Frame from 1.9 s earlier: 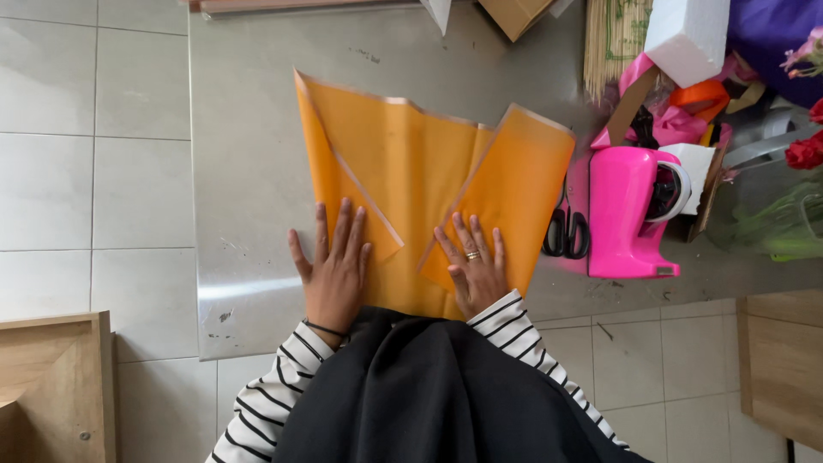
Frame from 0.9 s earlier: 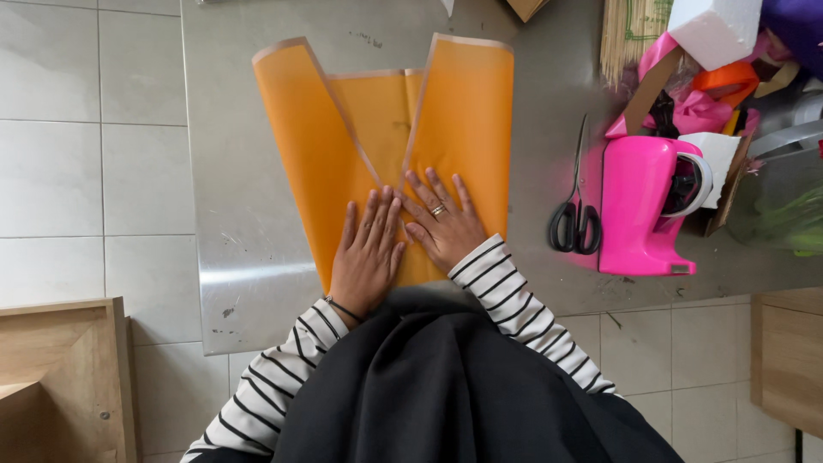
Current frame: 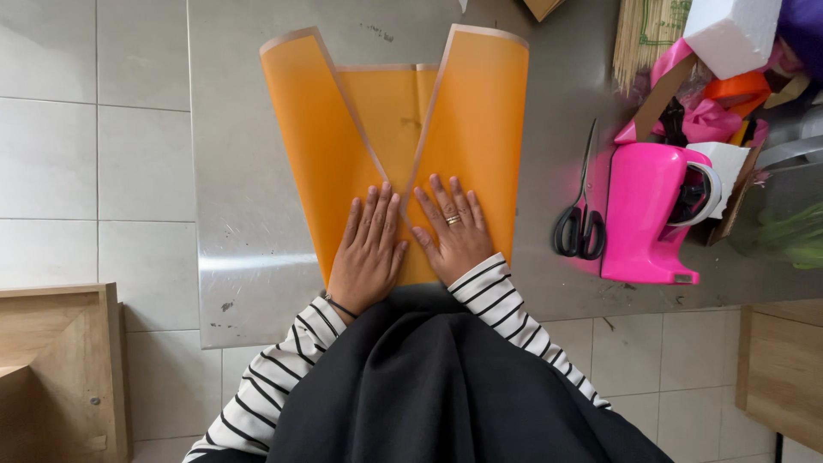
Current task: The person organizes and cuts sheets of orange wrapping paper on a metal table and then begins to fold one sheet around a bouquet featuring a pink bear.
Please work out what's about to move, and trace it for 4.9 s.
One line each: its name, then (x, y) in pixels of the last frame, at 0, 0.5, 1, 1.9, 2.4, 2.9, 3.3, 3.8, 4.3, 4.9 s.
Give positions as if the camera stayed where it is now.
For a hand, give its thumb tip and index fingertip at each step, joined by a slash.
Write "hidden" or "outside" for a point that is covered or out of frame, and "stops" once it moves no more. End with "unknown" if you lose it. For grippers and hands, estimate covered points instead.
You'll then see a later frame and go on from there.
left hand: (410, 247)/(400, 202) (388, 240)/(390, 203) (365, 241)/(375, 210) (394, 248)/(401, 217) (420, 244)/(407, 212) (425, 249)/(425, 211) (431, 261)/(425, 210) (433, 260)/(423, 208) (397, 238)/(392, 198) (371, 251)/(364, 215)
right hand: (416, 238)/(417, 198) (439, 229)/(447, 188) (394, 264)/(386, 225) (428, 263)/(432, 217) (432, 253)/(433, 210) (434, 247)/(431, 209) (427, 247)/(425, 209) (433, 249)/(438, 208) (432, 246)/(436, 206) (430, 246)/(415, 221)

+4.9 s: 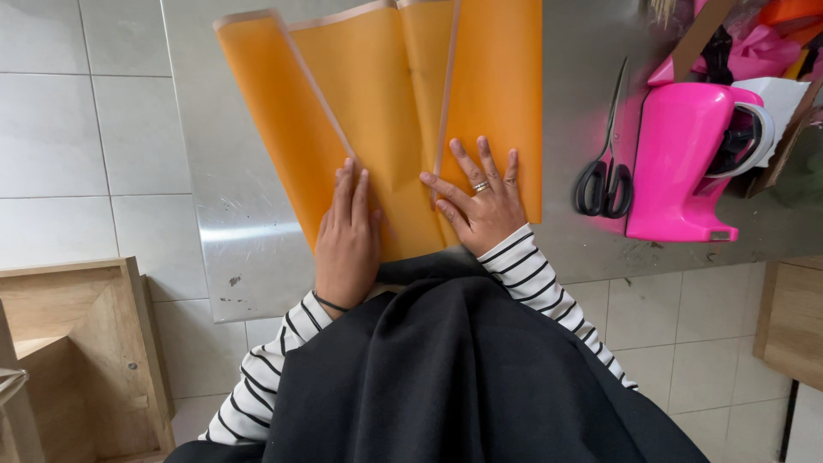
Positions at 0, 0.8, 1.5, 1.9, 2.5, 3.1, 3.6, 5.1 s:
orange wrapping paper sheet: (396, 123) (412, 122) (409, 122) (410, 120) (409, 118) (414, 114) (415, 112) (423, 109)
left hand: (377, 218)/(366, 180) (427, 226)/(405, 162) (416, 209)/(409, 154) (420, 203)/(411, 145) (422, 198)/(415, 143) (438, 192)/(431, 140) (443, 182)/(432, 133) (432, 166)/(442, 131)
right hand: (439, 210)/(423, 184) (437, 211)/(419, 186) (436, 211)/(417, 185) (436, 209)/(423, 177) (435, 210)/(421, 180) (438, 207)/(425, 174) stops

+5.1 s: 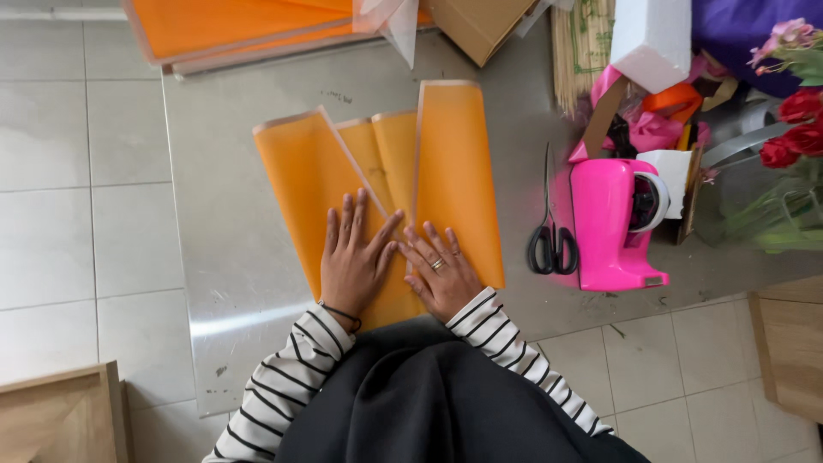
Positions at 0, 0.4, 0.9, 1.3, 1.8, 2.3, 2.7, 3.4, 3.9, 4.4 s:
orange wrapping paper sheet: (386, 203) (397, 207) stops
left hand: (399, 249)/(404, 219) (399, 250)/(403, 219) (405, 250)/(405, 215) (402, 247)/(398, 211) (403, 245)/(397, 209) (403, 245)/(397, 208) (379, 219)/(364, 188) (358, 200)/(337, 167) (301, 168)/(283, 135) (419, 261)/(411, 225)
right hand: (405, 284)/(397, 251) (421, 260)/(415, 235) (421, 260)/(405, 238) (420, 260)/(403, 239) (419, 260)/(403, 239) (411, 273)/(402, 244) (413, 275)/(404, 246) (415, 275)/(404, 249) stops

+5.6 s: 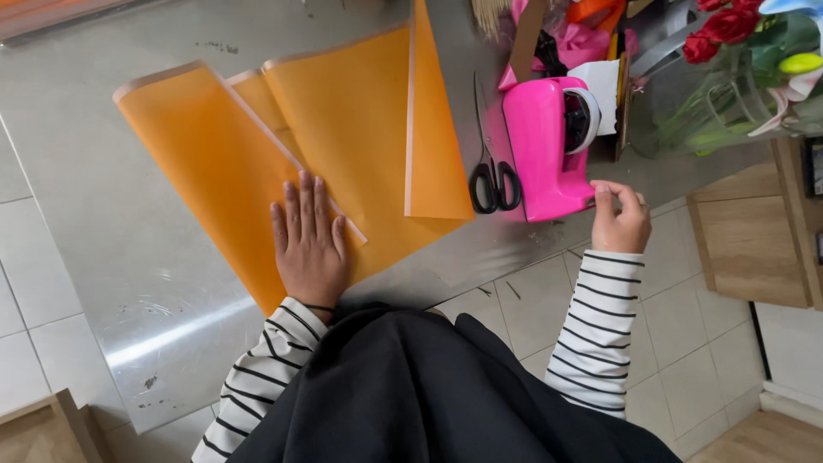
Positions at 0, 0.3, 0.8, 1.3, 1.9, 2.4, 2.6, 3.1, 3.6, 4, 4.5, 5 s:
orange wrapping paper sheet: (315, 161) (322, 150) (337, 149) (339, 148) (338, 149) (341, 157) (339, 153) (337, 155) (334, 158) (334, 158) (334, 156) (302, 167)
right hand: (601, 193)/(599, 189) (578, 177)/(578, 175) (578, 173)/(583, 173) (606, 188)/(619, 160) (594, 215)/(599, 210) (381, 247)/(403, 245) (364, 241)/(385, 237) (372, 241)/(391, 234) (502, 188)/(554, 152) (531, 194)/(559, 175) (538, 190)/(544, 195) (379, 231)/(384, 235)

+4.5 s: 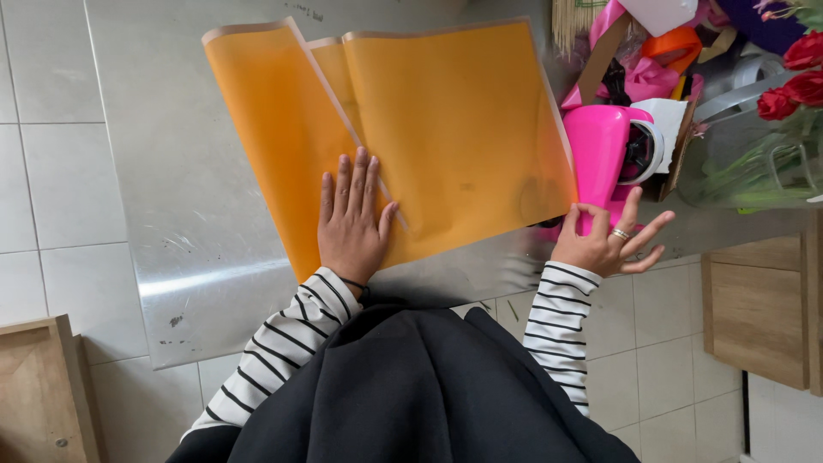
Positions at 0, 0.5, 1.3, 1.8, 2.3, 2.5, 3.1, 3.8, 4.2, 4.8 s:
orange wrapping paper sheet: (391, 141) (363, 146) (353, 143) (358, 144) (356, 144) (362, 149) (358, 144) stops
left hand: (400, 209)/(376, 165) (399, 209)/(377, 165) (386, 209)/(363, 163) (384, 205)/(377, 170) (384, 205)/(381, 175) (382, 209)/(379, 177) (378, 208)/(374, 174) (373, 202)/(370, 167) (371, 201)/(369, 168) (365, 203)/(367, 161)
right hand: (580, 215)/(586, 220) (424, 222)/(429, 227) (400, 234)/(386, 204) (407, 232)/(395, 198) (406, 227)/(403, 180) (396, 238)/(390, 197) (433, 207)/(413, 181) (390, 228)/(381, 195) (401, 215)/(384, 192) (409, 215)/(394, 185)

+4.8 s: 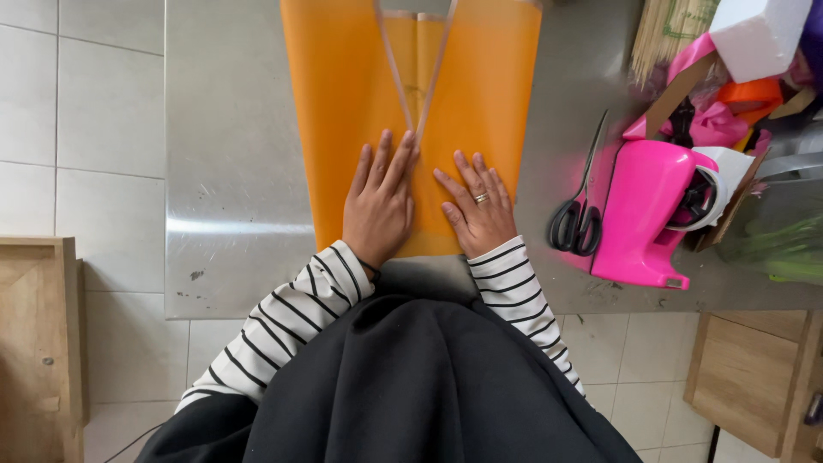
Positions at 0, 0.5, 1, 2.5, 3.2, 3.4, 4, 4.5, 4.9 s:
orange wrapping paper sheet: (411, 126) (407, 124) (404, 123) (408, 121) (419, 112) (407, 115) (408, 102) (406, 101) (411, 129)
left hand: (407, 193)/(419, 151) (412, 194)/(419, 151) (416, 193)/(422, 148) (429, 177)/(426, 158) (400, 186)/(424, 159) (396, 188)/(418, 160) (380, 189)/(413, 162) (380, 190)/(414, 162) (400, 186)/(423, 161)
right hand: (447, 213)/(438, 180) (451, 127)/(448, 99) (451, 131)/(458, 89) (449, 178)/(454, 138) (473, 222)/(483, 191) (606, 242)/(624, 225) (678, 272)/(674, 280) (664, 299)/(652, 300) (603, 311)/(597, 313)

